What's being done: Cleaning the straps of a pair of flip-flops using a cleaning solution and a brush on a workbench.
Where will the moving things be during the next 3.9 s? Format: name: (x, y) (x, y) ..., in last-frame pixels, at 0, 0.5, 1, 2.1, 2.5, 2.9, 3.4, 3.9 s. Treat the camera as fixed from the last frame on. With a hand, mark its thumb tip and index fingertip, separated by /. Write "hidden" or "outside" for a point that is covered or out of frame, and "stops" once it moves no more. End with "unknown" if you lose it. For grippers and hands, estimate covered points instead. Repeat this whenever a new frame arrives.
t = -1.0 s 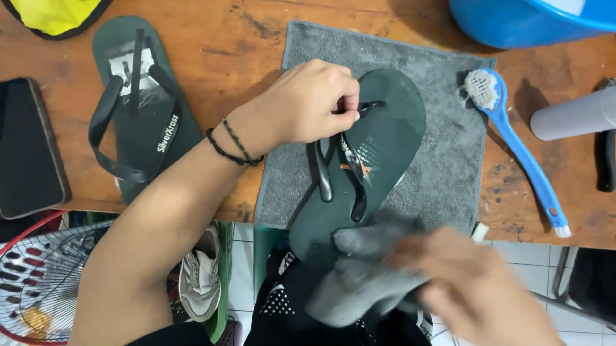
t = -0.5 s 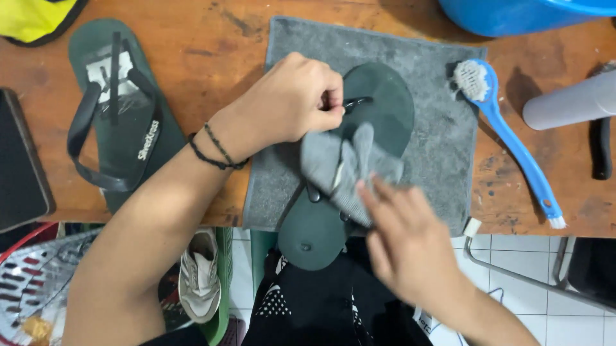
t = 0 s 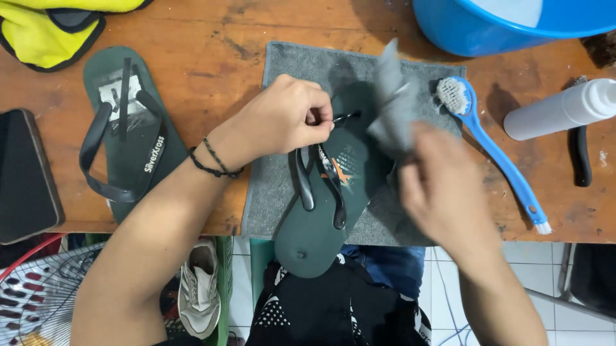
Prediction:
gray wiping cloth: (397, 106) (414, 145) (295, 262) (378, 156) (388, 185) (383, 196) (280, 21) (263, 46)
left hand: (325, 126)/(319, 132) (315, 122)/(313, 127) (317, 121)/(313, 128) (325, 131)/(318, 132) (325, 129)/(320, 133) (327, 130)/(319, 133) (338, 128)/(311, 126) (290, 121)/(371, 130)
right hand: (414, 175)/(402, 136) (458, 181)/(432, 154) (338, 309)/(319, 277) (369, 193)/(346, 168) (434, 204)/(397, 203) (385, 235)/(364, 235) (345, 96)/(294, 65) (476, 215)/(477, 197)

